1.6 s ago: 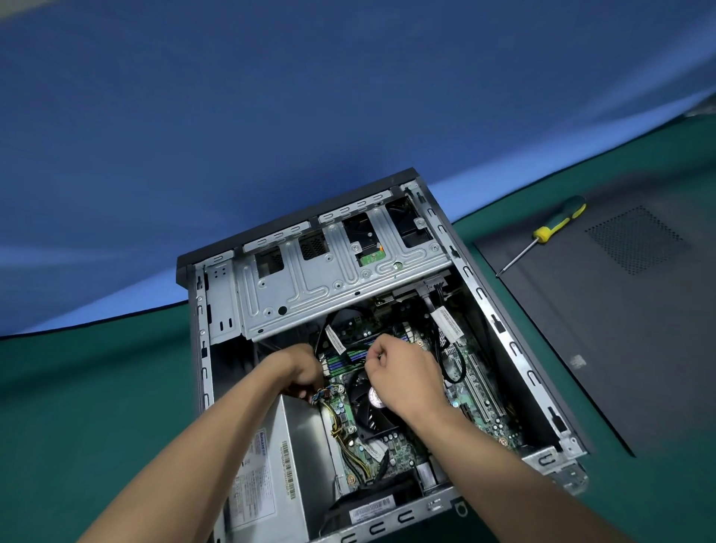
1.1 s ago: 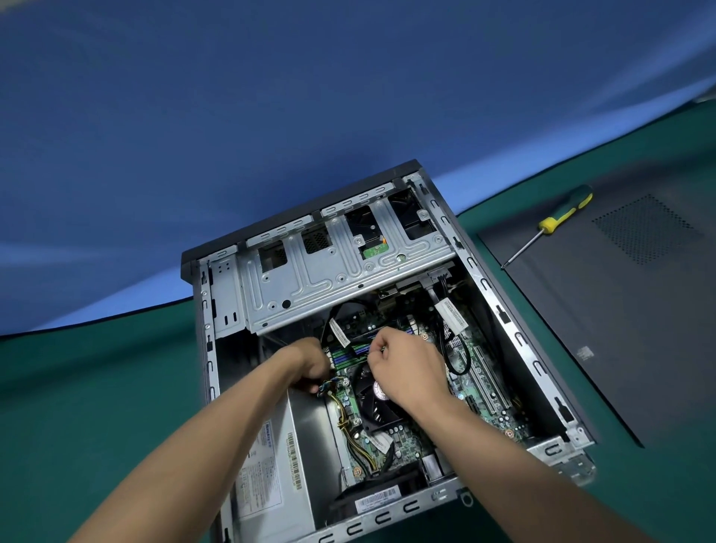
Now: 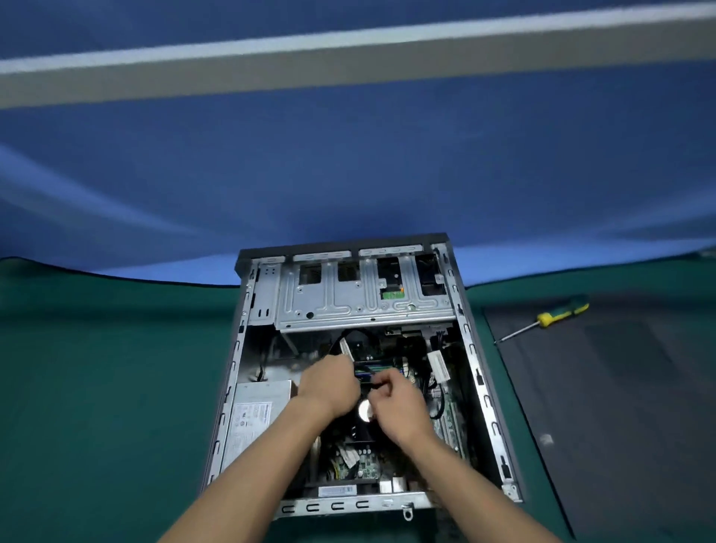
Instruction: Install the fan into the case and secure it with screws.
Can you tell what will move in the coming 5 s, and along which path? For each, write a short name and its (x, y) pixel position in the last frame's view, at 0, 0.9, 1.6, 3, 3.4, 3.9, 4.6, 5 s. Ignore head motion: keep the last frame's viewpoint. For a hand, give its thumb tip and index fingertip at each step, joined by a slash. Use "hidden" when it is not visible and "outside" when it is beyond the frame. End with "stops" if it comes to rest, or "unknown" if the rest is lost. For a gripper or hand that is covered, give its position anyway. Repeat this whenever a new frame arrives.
yellow and green screwdriver: (545, 320) (545, 320) (555, 332) (409, 363) (423, 376) (420, 379) (418, 374) (403, 365)
black CPU cooling fan: (365, 412) (390, 414) (395, 403) (364, 420) (362, 413) stops
left hand: (347, 377)/(344, 381) (413, 375)/(393, 373) (466, 337)/(427, 358) (353, 377)/(361, 376) (402, 415)/(375, 372) (401, 421)/(375, 373) (403, 423)/(377, 377) (392, 419)/(378, 375)
right hand: (373, 391)/(367, 381) (519, 338)/(505, 325) (536, 327)/(517, 325) (421, 333)/(431, 344) (427, 346)/(433, 354) (423, 346)/(429, 357) (423, 341)/(438, 355) (392, 337)/(405, 327)

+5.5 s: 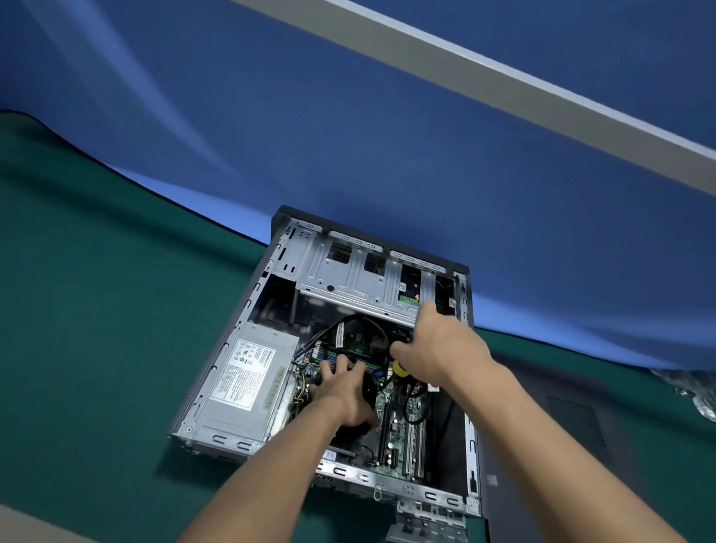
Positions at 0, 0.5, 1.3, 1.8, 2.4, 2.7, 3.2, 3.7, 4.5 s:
yellow and green screwdriver: (401, 367) (406, 372) (404, 369) (411, 373) (402, 368) (406, 367) (412, 372) (410, 371) (416, 378)
right hand: (398, 335)/(419, 330) (422, 335)/(442, 325) (406, 321)/(426, 319) (427, 332)/(439, 335) (408, 321)/(423, 324) (408, 330)/(426, 326) (414, 344)/(431, 340) (415, 341)/(434, 329) (424, 355)/(443, 354)

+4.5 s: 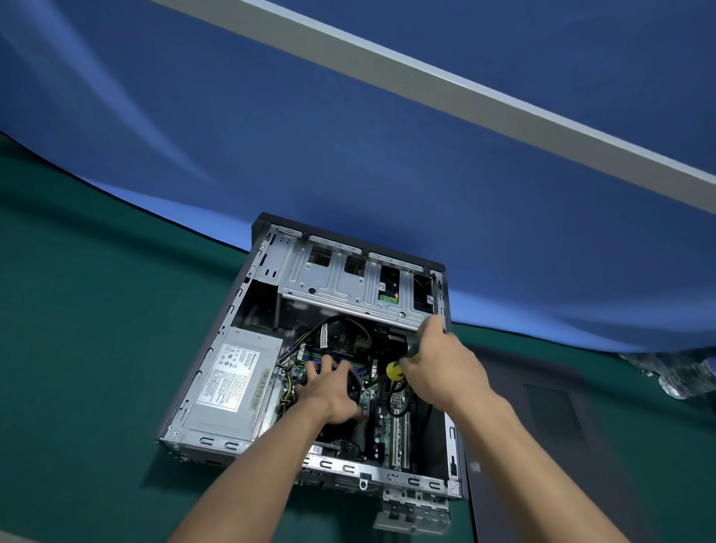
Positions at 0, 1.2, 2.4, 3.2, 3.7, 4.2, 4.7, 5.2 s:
yellow and green screwdriver: (395, 371) (393, 369) (379, 365) (399, 369) (406, 384) (404, 393) (401, 392) (393, 394)
left hand: (362, 410)/(352, 370) (359, 411)/(352, 371) (362, 414)/(355, 376) (349, 383)/(350, 365) (352, 394)/(352, 369) stops
right hand: (402, 349)/(420, 347) (402, 332)/(417, 326) (394, 330)/(397, 325) (407, 332)/(421, 340) (419, 347)/(425, 355) (422, 354)/(424, 365) (415, 350)/(419, 363) (394, 354)/(413, 347)

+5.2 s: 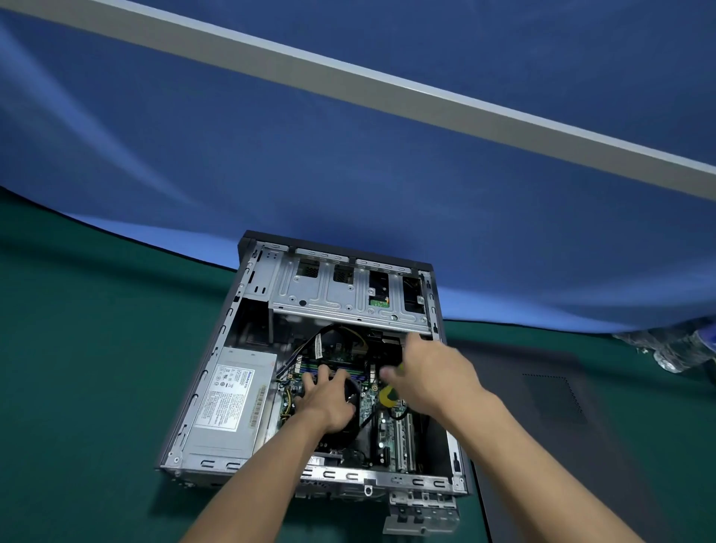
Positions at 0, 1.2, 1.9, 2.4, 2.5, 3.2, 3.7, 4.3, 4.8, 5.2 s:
right hand: (386, 357)/(405, 348) (404, 359)/(405, 359) (390, 368)/(397, 356) (398, 366)/(410, 359) (397, 371)/(406, 364) (384, 365)/(398, 353) (381, 359)/(395, 357) (380, 355)/(399, 353) (399, 354)/(416, 359) (382, 362)/(392, 354)

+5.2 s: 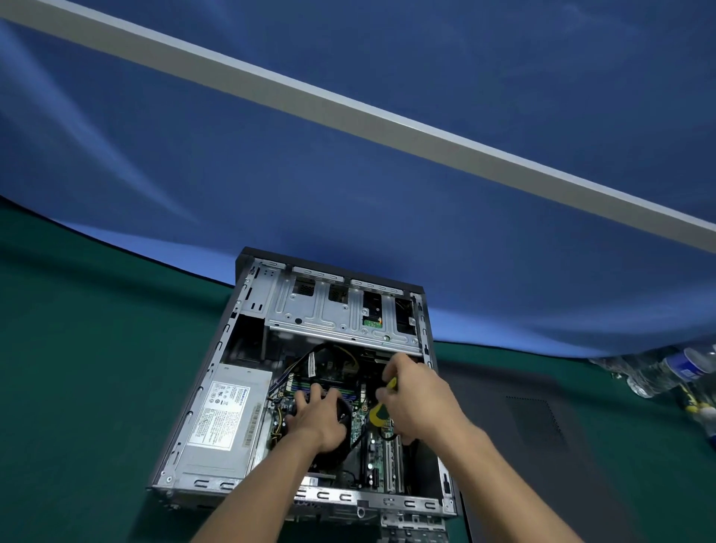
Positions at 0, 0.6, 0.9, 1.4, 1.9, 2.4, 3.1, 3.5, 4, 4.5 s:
yellow and green screwdriver: (379, 414) (398, 407) (373, 335) (334, 364) (329, 371) (316, 368) (311, 368) (308, 370) (301, 376) (303, 374)
left hand: (340, 424)/(339, 395) (339, 421)/(332, 390) (340, 418)/(338, 403) (329, 435)/(340, 387) (331, 447)/(342, 384) (330, 427)/(346, 383) (330, 420)/(344, 385) (329, 420)/(343, 387) (339, 414)/(344, 399) (328, 424)/(332, 421)
right hand: (378, 383)/(387, 374) (408, 356)/(428, 379) (400, 298)/(412, 318) (347, 322)/(363, 337) (340, 331)/(357, 345) (312, 344)/(324, 329) (312, 345)/(316, 325) (309, 351)/(303, 323) (297, 345)/(310, 335) (294, 344)/(310, 330)

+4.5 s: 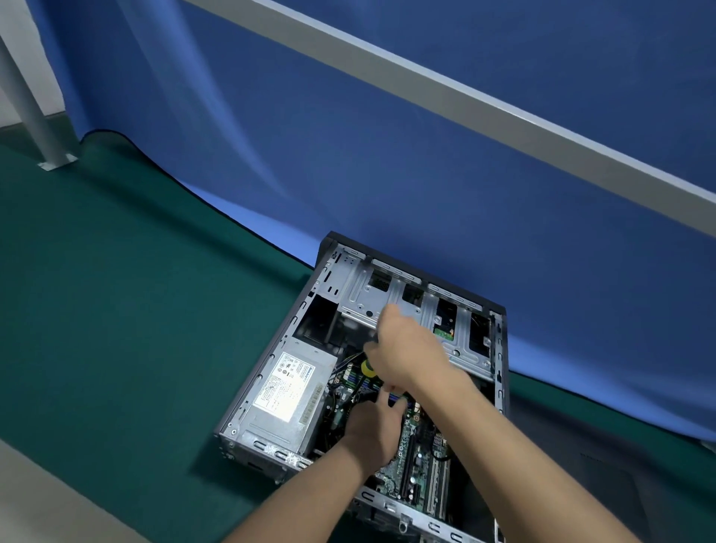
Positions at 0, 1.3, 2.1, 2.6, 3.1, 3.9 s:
yellow and green screwdriver: (369, 368) (377, 377) (382, 380) (379, 375) stops
left hand: (379, 424)/(382, 422) (387, 425)/(390, 406) (388, 427)/(391, 399) (389, 424)/(388, 411) (389, 427)/(387, 412) (383, 428)/(392, 400)
right hand: (366, 336)/(384, 326) (376, 356)/(398, 343) (387, 342)/(409, 341) (386, 340)/(403, 335) (389, 350)/(398, 338) (395, 324)/(408, 341)

